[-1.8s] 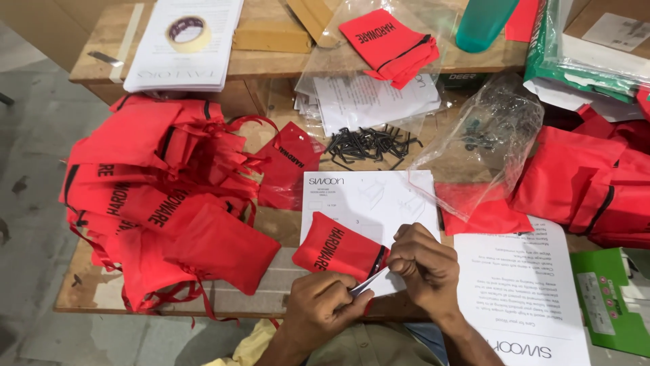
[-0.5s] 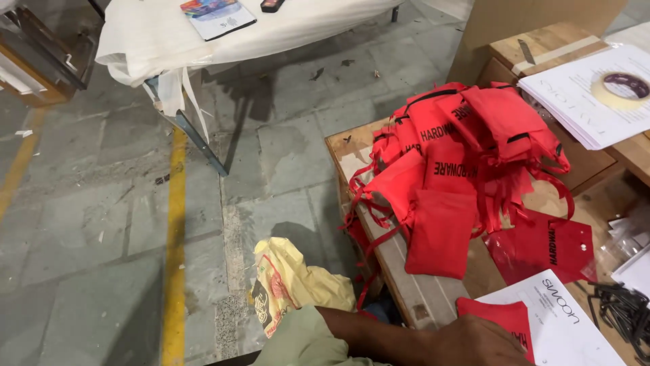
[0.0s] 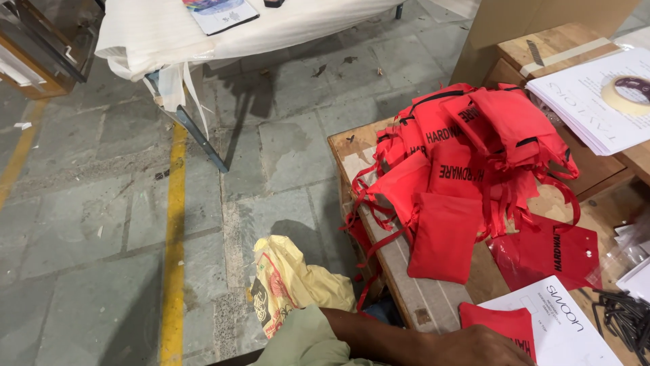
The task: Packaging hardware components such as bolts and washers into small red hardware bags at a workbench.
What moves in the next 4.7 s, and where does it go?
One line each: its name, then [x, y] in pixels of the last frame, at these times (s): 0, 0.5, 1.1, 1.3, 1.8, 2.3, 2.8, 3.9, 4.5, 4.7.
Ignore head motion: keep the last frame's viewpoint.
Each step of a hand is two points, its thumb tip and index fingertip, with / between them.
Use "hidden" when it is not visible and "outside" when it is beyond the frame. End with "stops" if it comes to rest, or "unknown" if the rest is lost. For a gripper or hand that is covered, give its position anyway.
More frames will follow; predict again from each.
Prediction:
red HARDWARE pouch: [500, 327] [500, 327] [500, 327] [500, 327] [500, 327] [500, 327] [487, 317] hidden hidden hidden
left hand: outside outside outside outside [516, 334]/[516, 329] [520, 334]/[521, 323] [493, 364]/[514, 355] unknown

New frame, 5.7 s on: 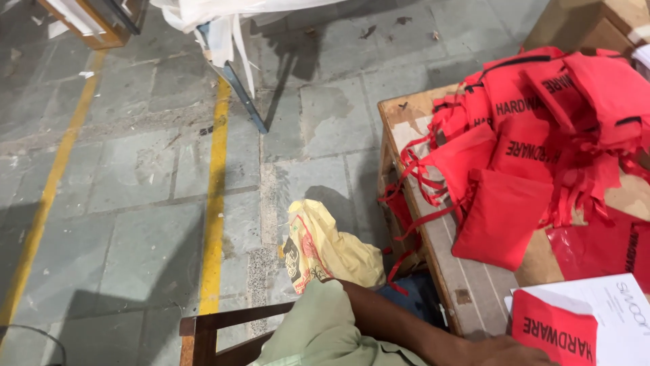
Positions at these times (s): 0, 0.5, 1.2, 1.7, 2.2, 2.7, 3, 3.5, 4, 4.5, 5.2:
red HARDWARE pouch: hidden outside [540, 359] [523, 352] [529, 357] [538, 365] [542, 358] [544, 359] [536, 350] [540, 359] outside

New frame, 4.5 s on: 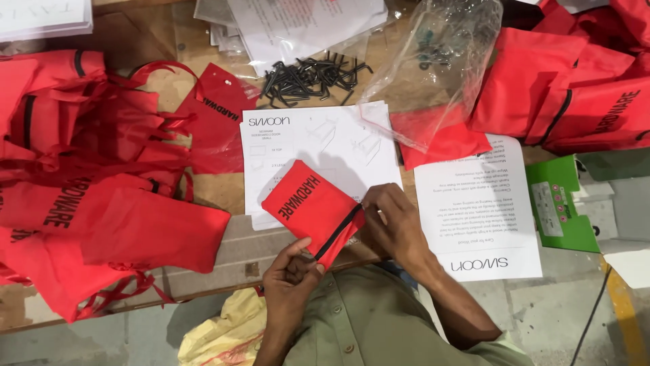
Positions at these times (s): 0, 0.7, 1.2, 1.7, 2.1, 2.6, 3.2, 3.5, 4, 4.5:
red HARDWARE pouch: [313, 210] [380, 206] outside outside [586, 115] hidden hidden hidden hidden hidden
Swoon assembly diagram sheet: [323, 161] [323, 161] [323, 161] [323, 161] [323, 161] [323, 161] [323, 161] [323, 161] [311, 170] [312, 166]
left hand: [319, 268]/[309, 241] [331, 295]/[326, 235] [339, 273]/[341, 242] [330, 277]/[332, 247] [334, 278]/[333, 249] [286, 252]/[274, 231] [276, 251]/[269, 237] [277, 257]/[267, 239] [264, 230]/[241, 211] [261, 219]/[239, 204]
right hand: [368, 213]/[366, 204] [400, 223]/[409, 195] outside [603, 82]/[647, 85] [536, 146]/[562, 127] [347, 226]/[340, 189] [332, 227]/[328, 200] [333, 229]/[326, 201] [335, 209]/[332, 197] [338, 201]/[336, 190]

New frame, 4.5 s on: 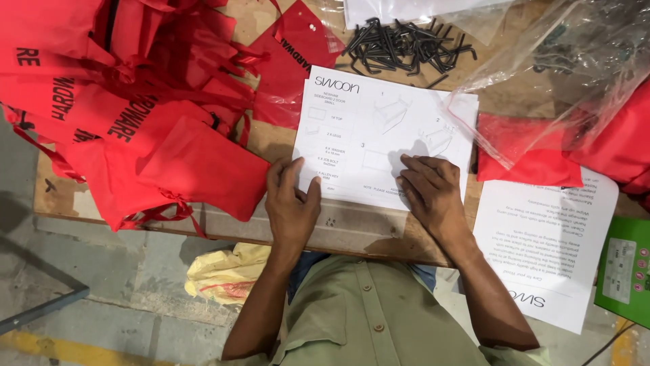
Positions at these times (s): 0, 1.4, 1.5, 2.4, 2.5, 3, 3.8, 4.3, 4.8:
red HARDWARE pouch: hidden hidden hidden outside outside outside [371, 169] [375, 166] [368, 161]
left hand: [318, 180]/[301, 158] [314, 186]/[310, 162] [312, 187]/[305, 166] outside outside outside [364, 210]/[358, 189] [377, 222]/[365, 197] [366, 221]/[361, 209]
right hand: [402, 185]/[404, 172] [399, 190]/[398, 182] [394, 192]/[394, 184] [399, 189]/[399, 177] [399, 190]/[398, 177] [405, 187]/[406, 171] [402, 185]/[388, 175] [398, 189]/[387, 183] [388, 198]/[382, 195]

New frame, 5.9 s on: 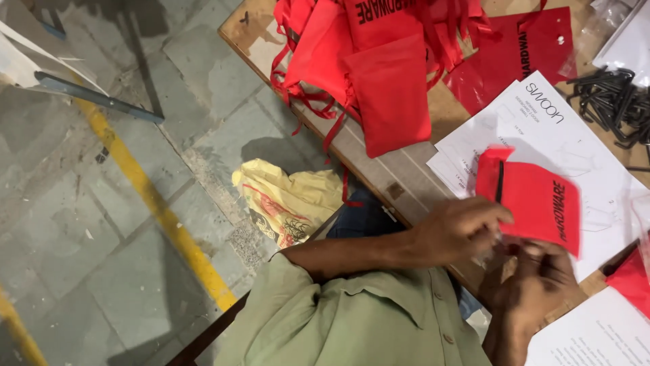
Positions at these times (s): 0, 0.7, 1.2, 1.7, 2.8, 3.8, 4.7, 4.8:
red HARDWARE pouch: [530, 203] [510, 201] [501, 212] [575, 175] [479, 184] [489, 187] [490, 194] [492, 194]
black hex key: hidden hidden hidden hidden hidden [498, 251] [494, 238] [494, 238]
left hand: [494, 232]/[503, 221] [495, 249]/[498, 228] [464, 214]/[473, 202] [495, 240]/[517, 234] [466, 224]/[474, 210] [480, 230]/[481, 217] [484, 223]/[484, 219] [487, 224]/[488, 220]

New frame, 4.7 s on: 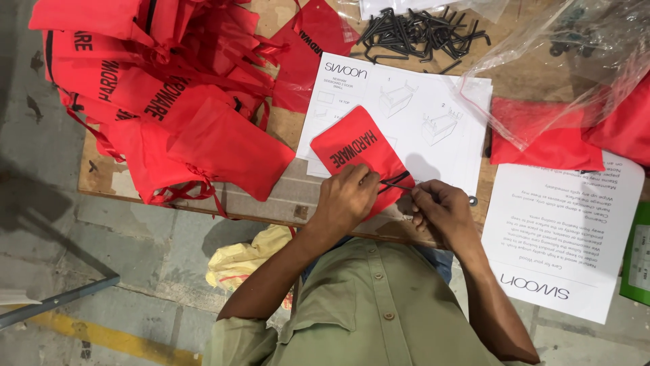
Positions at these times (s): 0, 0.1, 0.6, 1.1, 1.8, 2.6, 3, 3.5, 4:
red HARDWARE pouch: [362, 159] [361, 159] [374, 165] [375, 163] [379, 159] [373, 162] stops
left hand: [375, 184]/[372, 180] [375, 183]/[373, 180] [383, 182]/[383, 178] [391, 188]/[388, 181] [393, 178]/[392, 174] [388, 180]/[387, 178] stops
right hand: [417, 191]/[411, 198] [417, 194]/[411, 199] [405, 192]/[400, 206] [429, 198]/[425, 182] [545, 8]/outside outside outside outside outside

